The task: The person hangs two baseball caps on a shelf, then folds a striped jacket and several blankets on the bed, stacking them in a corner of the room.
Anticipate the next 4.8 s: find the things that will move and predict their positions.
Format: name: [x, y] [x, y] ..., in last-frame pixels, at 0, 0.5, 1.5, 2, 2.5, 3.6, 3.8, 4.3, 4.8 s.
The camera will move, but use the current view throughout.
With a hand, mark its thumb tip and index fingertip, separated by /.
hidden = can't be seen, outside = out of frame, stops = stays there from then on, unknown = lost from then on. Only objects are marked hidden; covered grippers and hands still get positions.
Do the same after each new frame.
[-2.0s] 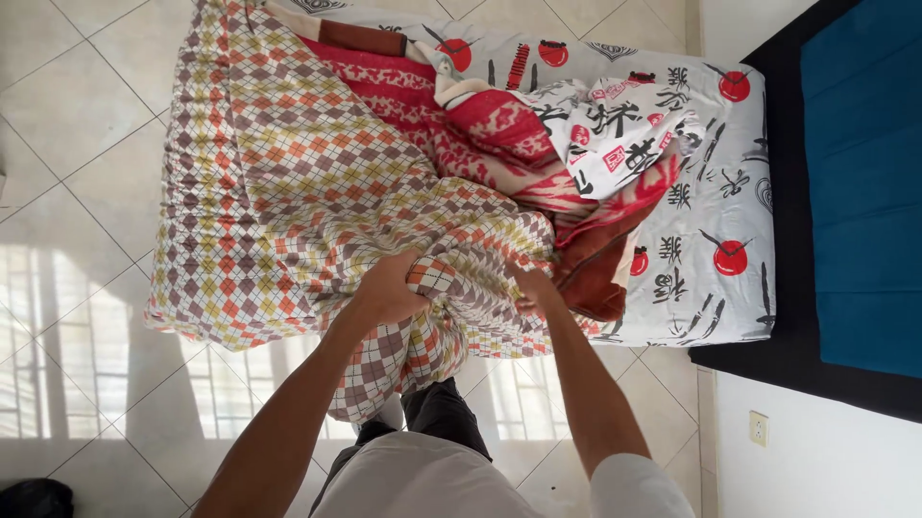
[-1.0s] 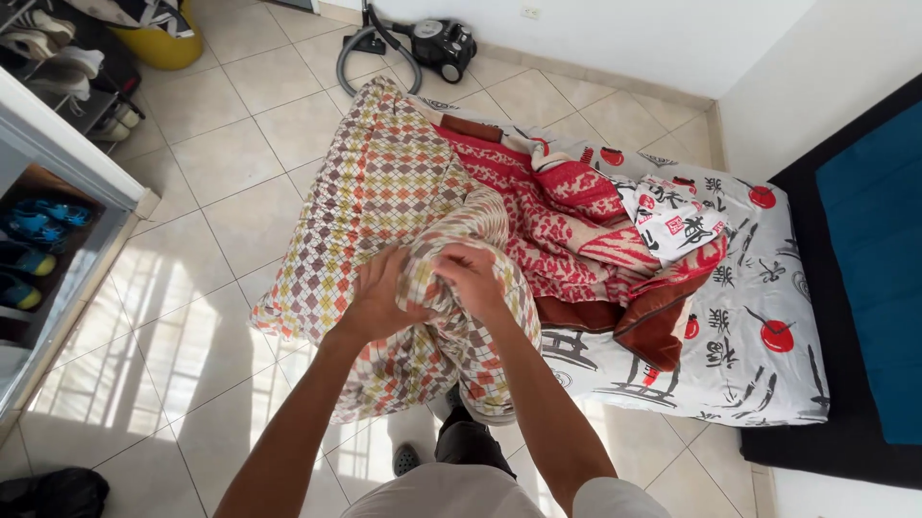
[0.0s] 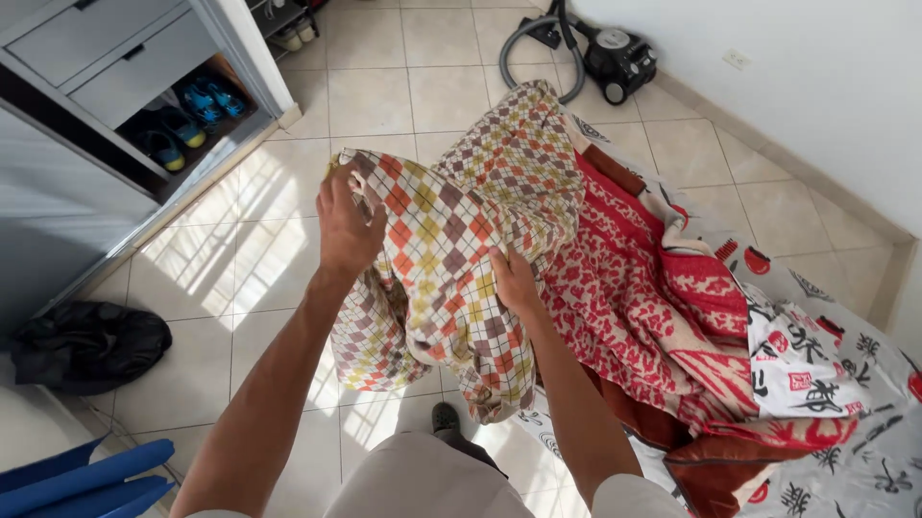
argyle blanket with beige lining: [449, 252] [323, 234] [248, 157] [253, 23] outside outside outside outside outside
left hand: [385, 214]/[367, 174] [323, 278]/[326, 256] [189, 27]/[191, 47] outside outside outside outside outside outside
right hand: [493, 248]/[497, 267] [324, 138]/[327, 165] [244, 105]/[258, 92] outside outside outside outside outside outside

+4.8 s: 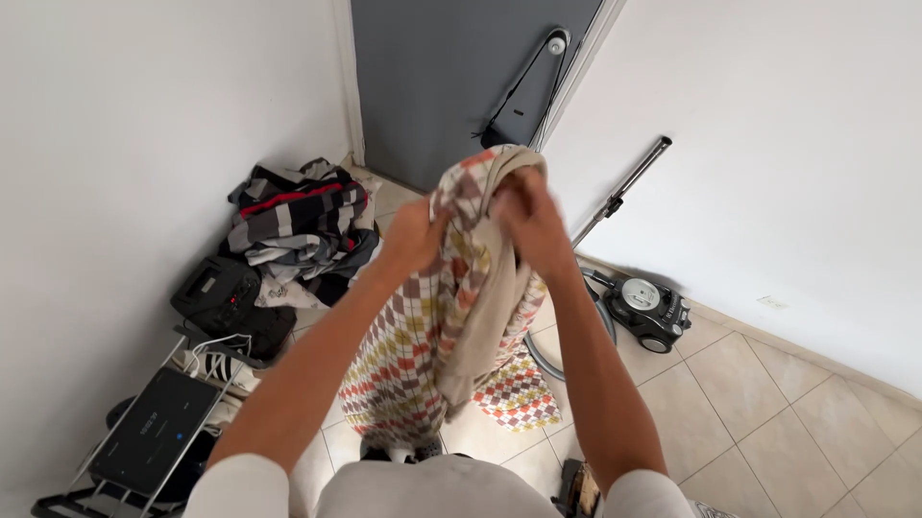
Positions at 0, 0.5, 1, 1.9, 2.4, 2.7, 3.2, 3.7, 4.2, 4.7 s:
argyle blanket with beige lining: [449, 302] [440, 278] [434, 257] [466, 303] [461, 266] [429, 226] [285, 72] [284, 164] [302, 175] [302, 181]
left hand: [454, 212]/[452, 203] [363, 84]/[374, 112] [417, 67]/[431, 109] [486, 234]/[468, 231] [492, 143]/[479, 145] [348, 96]/[347, 101] [179, 40]/[185, 48] [255, 154]/[245, 166] [299, 160]/[269, 139] [306, 177]/[279, 154]
right hand: [504, 201]/[501, 197] [592, 360]/[585, 344] [473, 272]/[485, 270] [518, 230]/[537, 190] [499, 282]/[513, 271] [534, 187]/[540, 205] outside [286, 92]/[272, 72] [320, 177]/[305, 145] [327, 175]/[313, 145]

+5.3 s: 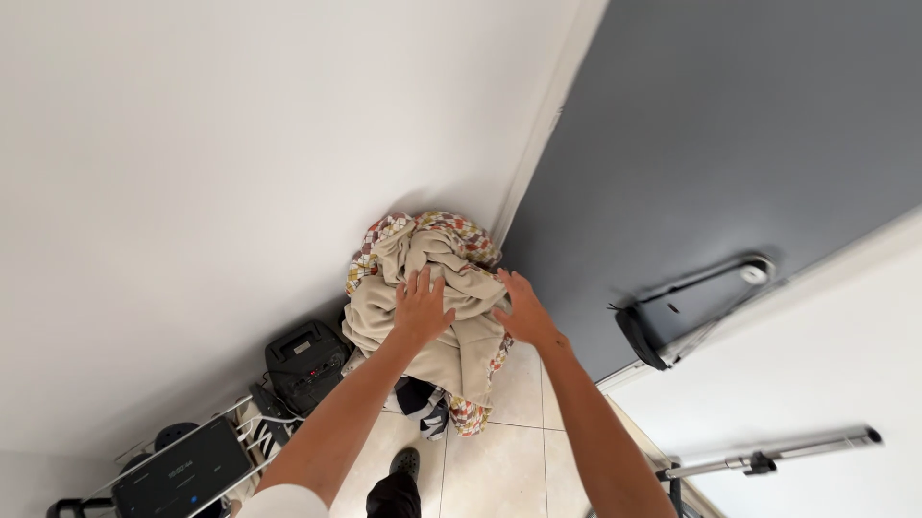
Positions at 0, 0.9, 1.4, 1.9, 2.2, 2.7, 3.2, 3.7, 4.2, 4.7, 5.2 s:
argyle blanket with beige lining: [429, 305] [387, 234] stops
right hand: [493, 311]/[500, 268] outside outside outside outside outside outside outside outside unknown

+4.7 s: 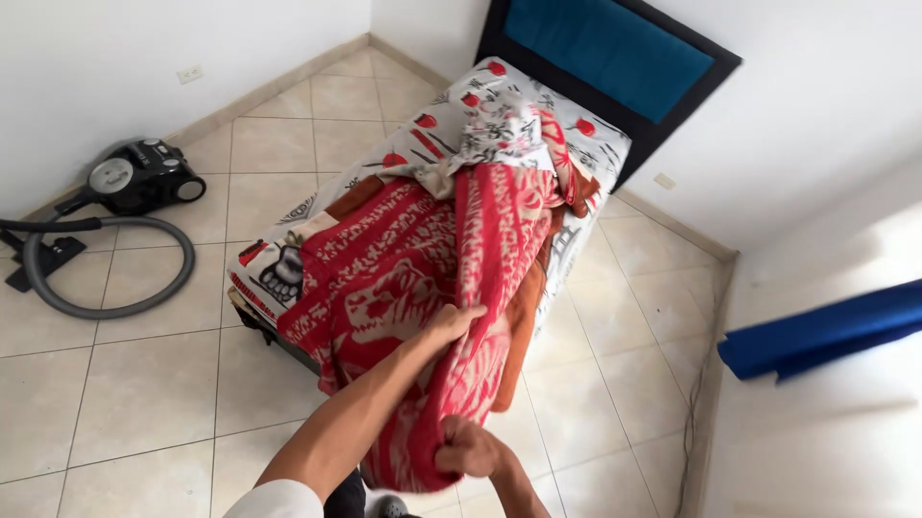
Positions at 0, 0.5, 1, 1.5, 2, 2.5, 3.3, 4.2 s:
red and cream patterned blanket: [432, 309] [464, 294] [478, 273] [465, 287] [409, 307] [377, 338] [205, 415] outside
left hand: [482, 309]/[477, 324] [517, 393]/[499, 392] [480, 293]/[447, 298] [465, 303]/[448, 305] [373, 298]/[348, 312] [298, 278]/[308, 289] [156, 382]/[68, 363] outside
right hand: [444, 457]/[450, 463] [540, 306]/[526, 320] [475, 347]/[472, 348] [500, 328]/[513, 300] [439, 290]/[431, 282] [339, 378]/[330, 329] [184, 340]/[148, 332] outside

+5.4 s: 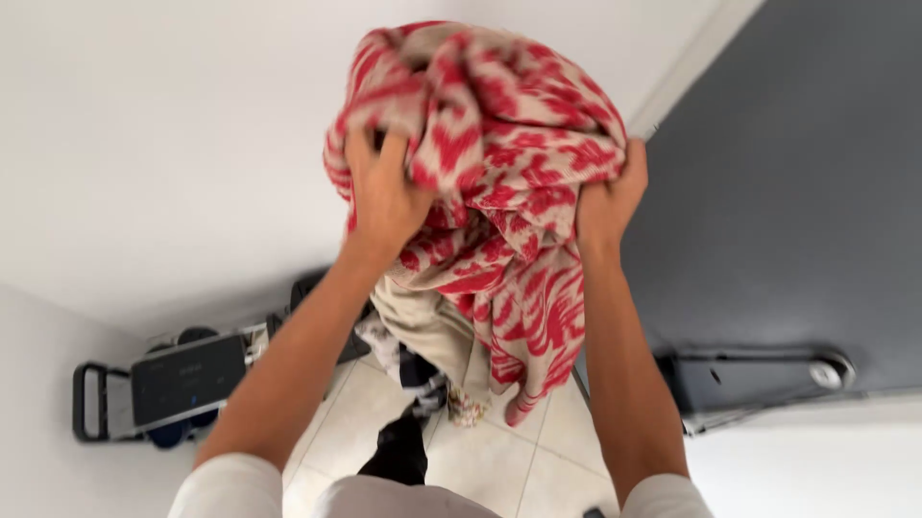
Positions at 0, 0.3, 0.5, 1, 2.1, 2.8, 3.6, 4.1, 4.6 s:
red and cream patterned blanket: [483, 180] [456, 175] [470, 212] [481, 217] [491, 235] [429, 289] hidden hidden hidden
left hand: [440, 169]/[415, 133] [440, 242]/[422, 210] [452, 276]/[437, 257] [494, 257]/[496, 232] [495, 274]/[494, 238] [574, 458]/[582, 445] outside outside outside
right hand: [594, 154]/[598, 147] [524, 164]/[516, 122] [482, 209]/[499, 172] [476, 279]/[490, 236] [532, 277]/[552, 237] outside outside outside outside

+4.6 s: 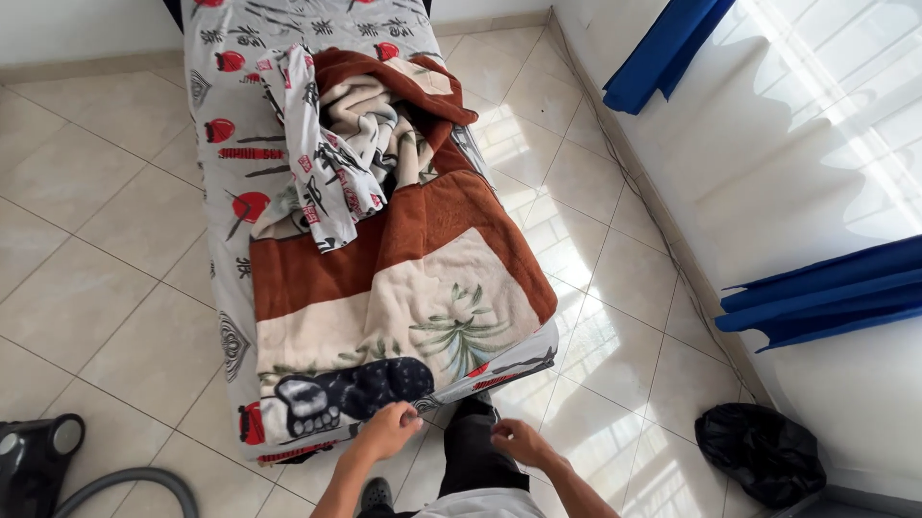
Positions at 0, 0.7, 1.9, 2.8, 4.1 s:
brown and cream panda blanket: [389, 259] [392, 265] [398, 228] [454, 241] [458, 300]
left hand: [420, 424]/[410, 419] [494, 289]/[484, 290] [512, 308]/[486, 294] [506, 308]/[492, 306] [464, 307]/[447, 315]
right hand: [493, 439]/[493, 433] [524, 260]/[530, 251] [489, 349]/[488, 339] [545, 303]/[542, 302] [500, 314]/[475, 320]

